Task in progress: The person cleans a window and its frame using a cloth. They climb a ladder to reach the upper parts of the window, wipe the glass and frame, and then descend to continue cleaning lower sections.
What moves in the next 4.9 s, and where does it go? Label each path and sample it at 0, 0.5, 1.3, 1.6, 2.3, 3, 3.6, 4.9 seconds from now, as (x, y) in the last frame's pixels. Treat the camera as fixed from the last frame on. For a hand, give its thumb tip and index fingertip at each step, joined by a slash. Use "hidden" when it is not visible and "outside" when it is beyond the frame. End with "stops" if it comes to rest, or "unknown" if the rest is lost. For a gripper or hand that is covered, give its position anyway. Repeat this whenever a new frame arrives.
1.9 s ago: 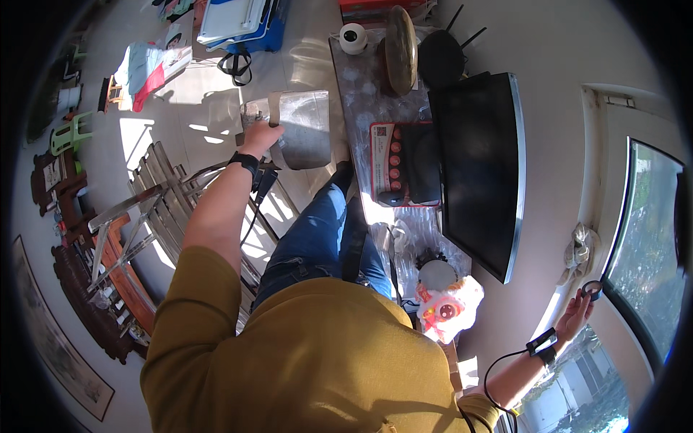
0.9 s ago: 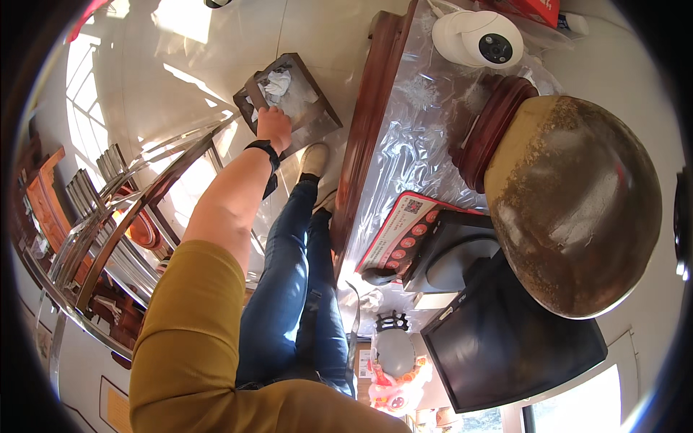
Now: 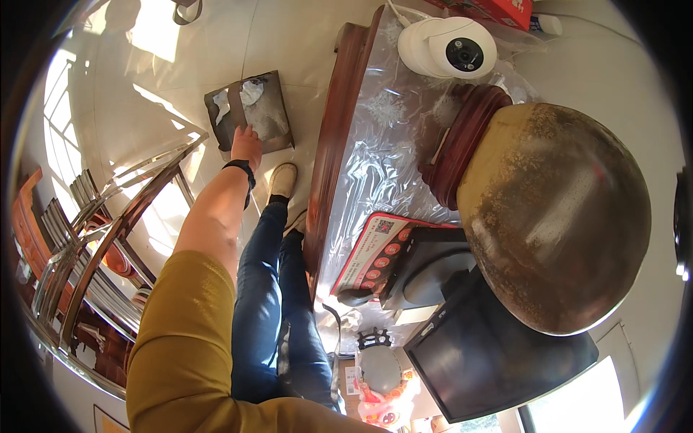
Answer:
roll of blue tape: hidden (479, 432) outside outside hidden hidden (155, 246) (209, 139)
off-white cleaning cloth: (516, 386) (516, 386) (516, 386) (516, 386) (532, 391) outside (305, 408) (227, 120)
left hand: (255, 149)/(255, 145) (250, 230)/(244, 222) outside outside unknown
right hand: (414, 370)/(412, 365) (471, 430)/(474, 424) outside (514, 424)/(527, 423) (530, 392)/(529, 390) outside (316, 408)/(326, 376) (229, 122)/(236, 108)

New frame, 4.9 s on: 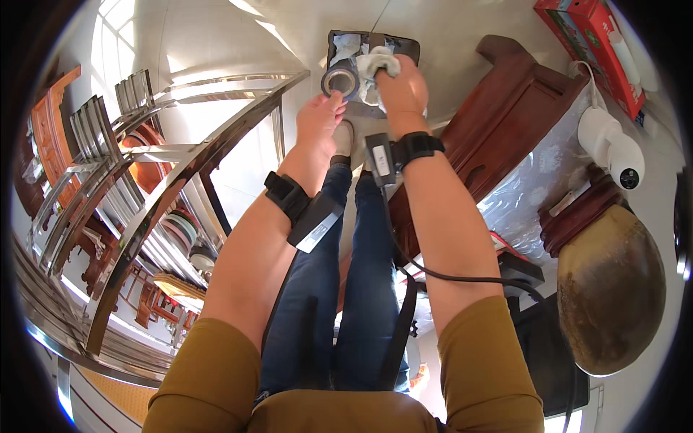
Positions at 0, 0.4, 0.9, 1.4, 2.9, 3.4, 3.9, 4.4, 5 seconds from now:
roll of blue tape: (340, 82) (338, 85) (336, 88) (334, 92) hidden (337, 92) (334, 85) (329, 80) (320, 91)
off-white cleaning cloth: (376, 74) (351, 97) (350, 91) (358, 103) (348, 93) (381, 87) (385, 84) (349, 99) (364, 82)
left hand: (341, 94)/(336, 98) (343, 92)/(340, 92) (337, 100)/(339, 103) (336, 104)/(339, 96) (346, 111)/(341, 96) (316, 86)/(332, 84) (314, 81)/(328, 80) (315, 87)/(329, 83) (303, 89)/(319, 82)
right hand: (375, 76)/(385, 64) (361, 108)/(373, 82) (363, 97)/(374, 74) (367, 111)/(380, 84) (366, 101)/(365, 72) (387, 81)/(392, 69) (384, 92)/(393, 72) (361, 115)/(350, 93) (375, 93)/(371, 69)

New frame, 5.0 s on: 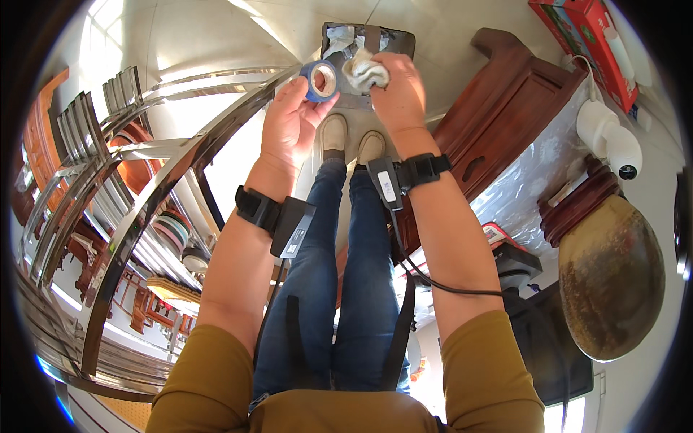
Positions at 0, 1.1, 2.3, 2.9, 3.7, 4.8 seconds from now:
roll of blue tape: (318, 81) hidden hidden (336, 108) (344, 113) (328, 97)
off-white cleaning cloth: (365, 71) (364, 94) (343, 100) (358, 92) (394, 100) (390, 124)
left hand: (300, 79)/(317, 72) (351, 114)/(348, 99) (346, 131)/(341, 94) (348, 129)/(341, 89) (356, 130)/(339, 93) (308, 86)/(331, 78)
right hand: (373, 83)/(371, 59) (359, 94)/(372, 82) (358, 108)/(361, 79) (364, 105)/(368, 78) (394, 94)/(399, 82) (407, 108)/(407, 101)

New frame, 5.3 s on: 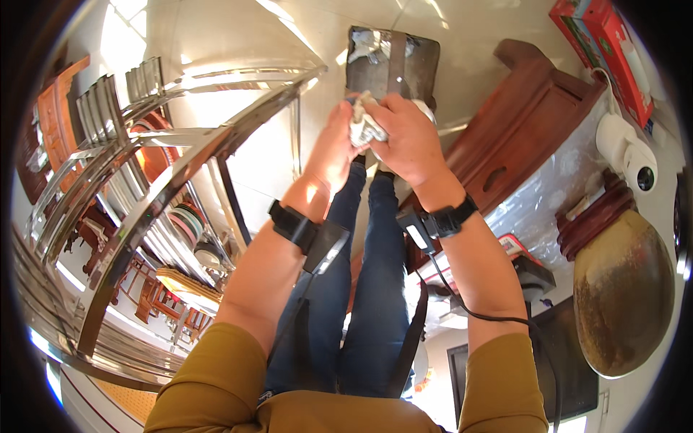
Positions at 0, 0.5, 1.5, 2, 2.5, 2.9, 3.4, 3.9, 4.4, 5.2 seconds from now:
roll of blue tape: (353, 102) (374, 116) (372, 121) (450, 265) (123, 421) (109, 362) stops
off-white cleaning cloth: (367, 121) (392, 163) (379, 92) (386, 165) (390, 239) (387, 248) (367, 304) (446, 367) (428, 432) outside
left hand: (342, 102)/(364, 100) (379, 122)/(384, 94) (353, 91)/(370, 93) (467, 288)/(424, 166) (156, 403)/(91, 401) (140, 353)/(80, 333) (129, 408)/(89, 410) outside outside outside
right hand: (376, 135)/(367, 111) (402, 115)/(381, 118) (398, 114)/(398, 78) (424, 168)/(425, 142) (395, 235)/(398, 206) (389, 246)/(394, 218) (368, 306)/(375, 278) (443, 382)/(453, 353) outside/(451, 424) outside

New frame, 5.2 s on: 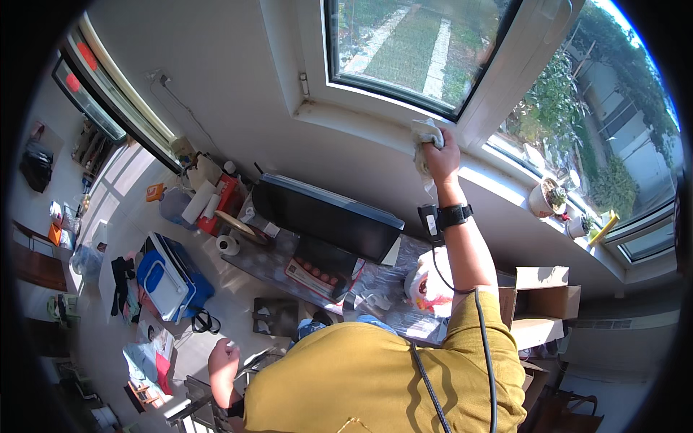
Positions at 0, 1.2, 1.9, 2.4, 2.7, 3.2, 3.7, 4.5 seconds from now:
off-white cleaning cloth: (427, 143) (427, 119) (516, 134) (519, 38) outside outside outside outside
white-framed casement window sash: (417, 49) (417, 49) (417, 49) (417, 49) outside outside (390, 11) (410, 26)
left hand: (237, 349)/(228, 339) (227, 334)/(222, 328) (246, 316)/(239, 308) (250, 324)/(243, 317) (251, 328)/(244, 323) (250, 322)/(245, 319) (251, 325)/(245, 322) (251, 306)/(246, 298)
right hand: (428, 139)/(435, 131) (420, 114)/(417, 112) (518, 137)/(524, 127) (529, 20)/(525, 21) outside outside outside outside

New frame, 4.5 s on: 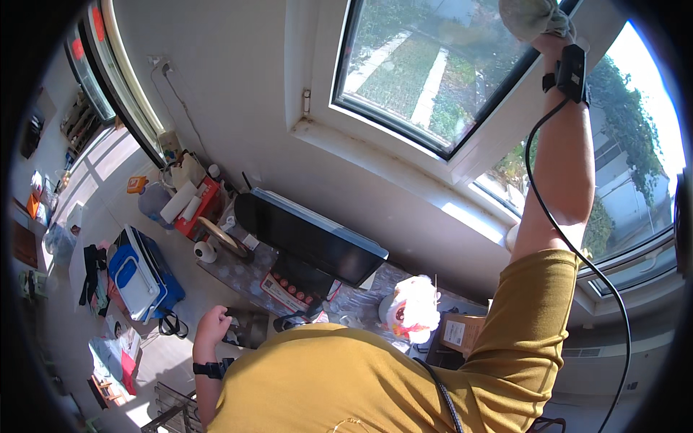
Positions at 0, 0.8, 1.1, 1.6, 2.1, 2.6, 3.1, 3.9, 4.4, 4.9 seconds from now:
off-white cleaning cloth: (533, 18) (561, 72) (548, 75) (510, 160) (541, 259) (434, 246) (431, 237) (244, 287) (249, 245) (240, 230)
white-framed casement window sash: (433, 70) (427, 107) (418, 122) (396, 145) (397, 121) (384, 124) (376, 123) (191, 134) (192, 172) (159, 154)
left hand: (229, 320)/(224, 310) (239, 326)/(237, 317) (242, 307)/(242, 295) (287, 273)/(285, 240) (423, 225)/(408, 173) (422, 235)/(422, 195) (364, 241)/(355, 195) (93, 184)/(93, 169) (82, 177)/(87, 171) (71, 191)/(80, 179)
right hand: (553, 11)/outside (581, 41)/(561, 28) (595, 48)/(569, 30) (612, 199)/(579, 157) (576, 292)/(559, 267) (447, 227)/(446, 212) (444, 223)/(436, 213) (248, 279)/(234, 266) (246, 246)/(250, 237) (236, 234)/(253, 215)

